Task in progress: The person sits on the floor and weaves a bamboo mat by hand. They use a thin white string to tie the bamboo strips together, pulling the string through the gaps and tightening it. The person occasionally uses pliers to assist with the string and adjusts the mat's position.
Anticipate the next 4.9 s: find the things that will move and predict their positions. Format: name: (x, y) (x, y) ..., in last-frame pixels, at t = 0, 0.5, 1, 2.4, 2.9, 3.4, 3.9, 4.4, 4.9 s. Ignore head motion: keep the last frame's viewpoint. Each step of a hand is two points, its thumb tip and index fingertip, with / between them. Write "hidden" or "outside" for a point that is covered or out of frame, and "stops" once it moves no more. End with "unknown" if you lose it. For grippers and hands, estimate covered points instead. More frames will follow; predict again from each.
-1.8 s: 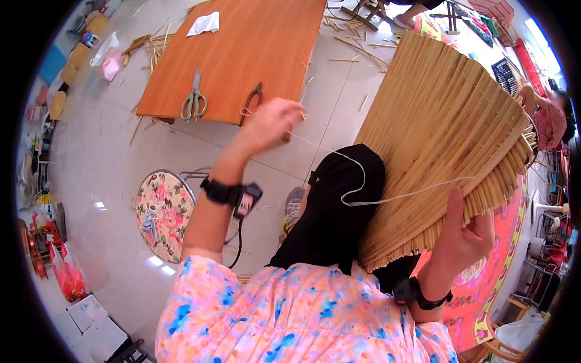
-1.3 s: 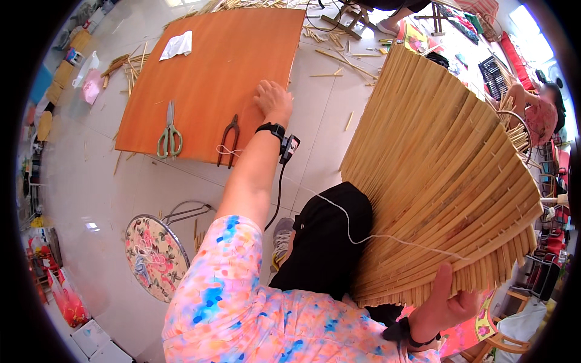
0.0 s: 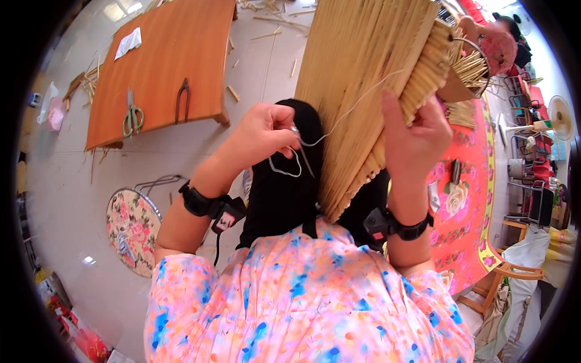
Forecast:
bamboo strip mat: (368, 91) (364, 103) (370, 84) (382, 70) stops
thin white string: (331, 132) (309, 143) (315, 143) (388, 80) (388, 80) (388, 78) (387, 79) (386, 79) (368, 86)
long metal needle: (306, 159) (283, 154) (284, 154) (377, 81) (379, 80) (378, 78) (379, 79) (378, 79) (374, 75)
left hand: (290, 138)/(277, 138) (270, 158)/(263, 140) (264, 150)/(267, 145) (349, 84)/(351, 80) (350, 83)/(352, 78) (351, 81)/(353, 76) (348, 82)/(352, 77) (346, 82)/(350, 77) (348, 73)/(346, 70)
right hand: (386, 92)/(403, 111) (386, 85)/(400, 101) (386, 97)/(403, 114) (387, 113)/(418, 148) (387, 113)/(412, 141) (387, 113)/(409, 137) (387, 112)/(405, 129) (387, 110)/(402, 119) (386, 112)/(407, 134)

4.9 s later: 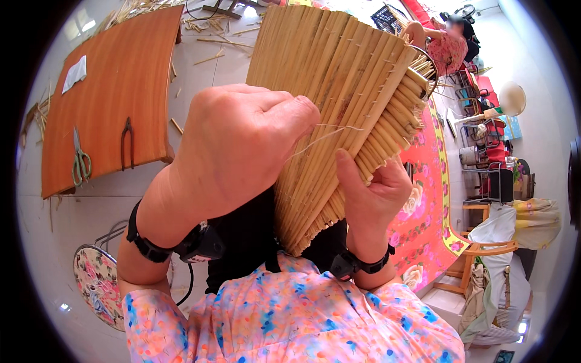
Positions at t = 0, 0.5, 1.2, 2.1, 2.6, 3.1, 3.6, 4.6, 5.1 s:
bamboo strip mat: (329, 107) (297, 85) (290, 82) (286, 82) (292, 80) (287, 77) (295, 78) (288, 104) (337, 73)
thin white string: (320, 139) (245, 169) hidden hidden hidden hidden hidden (237, 192) (237, 192)
left hand: (296, 124)/(294, 122) (236, 132)/(250, 122) (219, 140)/(223, 136) (234, 134)/(227, 129) (229, 132)/(222, 137) (248, 133)/(250, 128) (251, 135)/(264, 109) (252, 19)/outside (340, 38)/(340, 17)
right hand: (337, 153)/(361, 172) (290, 158)/(315, 123) (279, 171)/(305, 127) (275, 172)/(302, 126) (275, 172)/(306, 120) (271, 170)/(299, 117) (281, 171)/(310, 119) (296, 103)/(298, 62) (376, 68)/(367, 44)

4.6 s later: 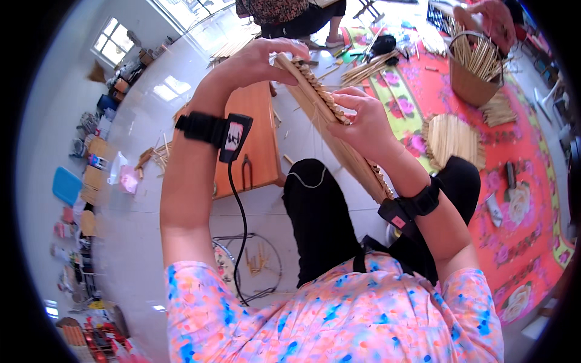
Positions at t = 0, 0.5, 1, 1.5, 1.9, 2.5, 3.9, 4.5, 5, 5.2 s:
bamboo strip mat: (331, 123) (359, 90) (378, 103) (388, 152) (395, 154) (396, 144) (371, 146) (369, 146) (366, 147) (361, 149)
red-handled pliers: (247, 170) (247, 170) (247, 170) (247, 170) (247, 170) (247, 170) (381, 180) (380, 181) (378, 183) (367, 189)
left hand: (289, 79)/(305, 56) (342, 67)/(337, 52) (374, 153)/(366, 124) (425, 191)/(418, 160) (433, 199)/(433, 165) (430, 215)/(427, 171) (383, 208)/(377, 207) (382, 209)/(379, 205) (382, 212)/(378, 210) (368, 217)/(361, 218)
right hand: (333, 120)/(326, 94) (388, 73)/(373, 58) (388, 102)/(386, 82) (421, 143)/(427, 141) (436, 144)/(442, 143) (447, 135)/(453, 148) (404, 135)/(420, 147) (399, 135)/(413, 146) (394, 138)/(412, 147) (384, 143)/(401, 150)

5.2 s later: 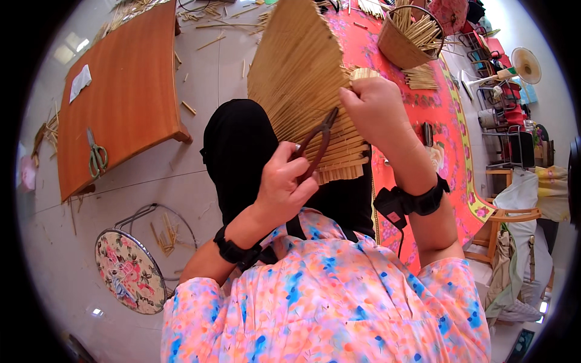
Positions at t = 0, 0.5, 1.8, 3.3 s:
bamboo strip mat: (304, 89) (301, 90) (297, 92) (296, 105)
red-handled pliers: (317, 139) (183, 126) (142, 126) (142, 126)
left hand: (311, 173)/(302, 175) (174, 149)/(187, 134) (332, 131)/(329, 134) (200, 74)/(199, 80)
right hand: (340, 85)/(356, 95) (344, 85)/(355, 95) (345, 106)/(359, 106) (326, 83)/(329, 89)

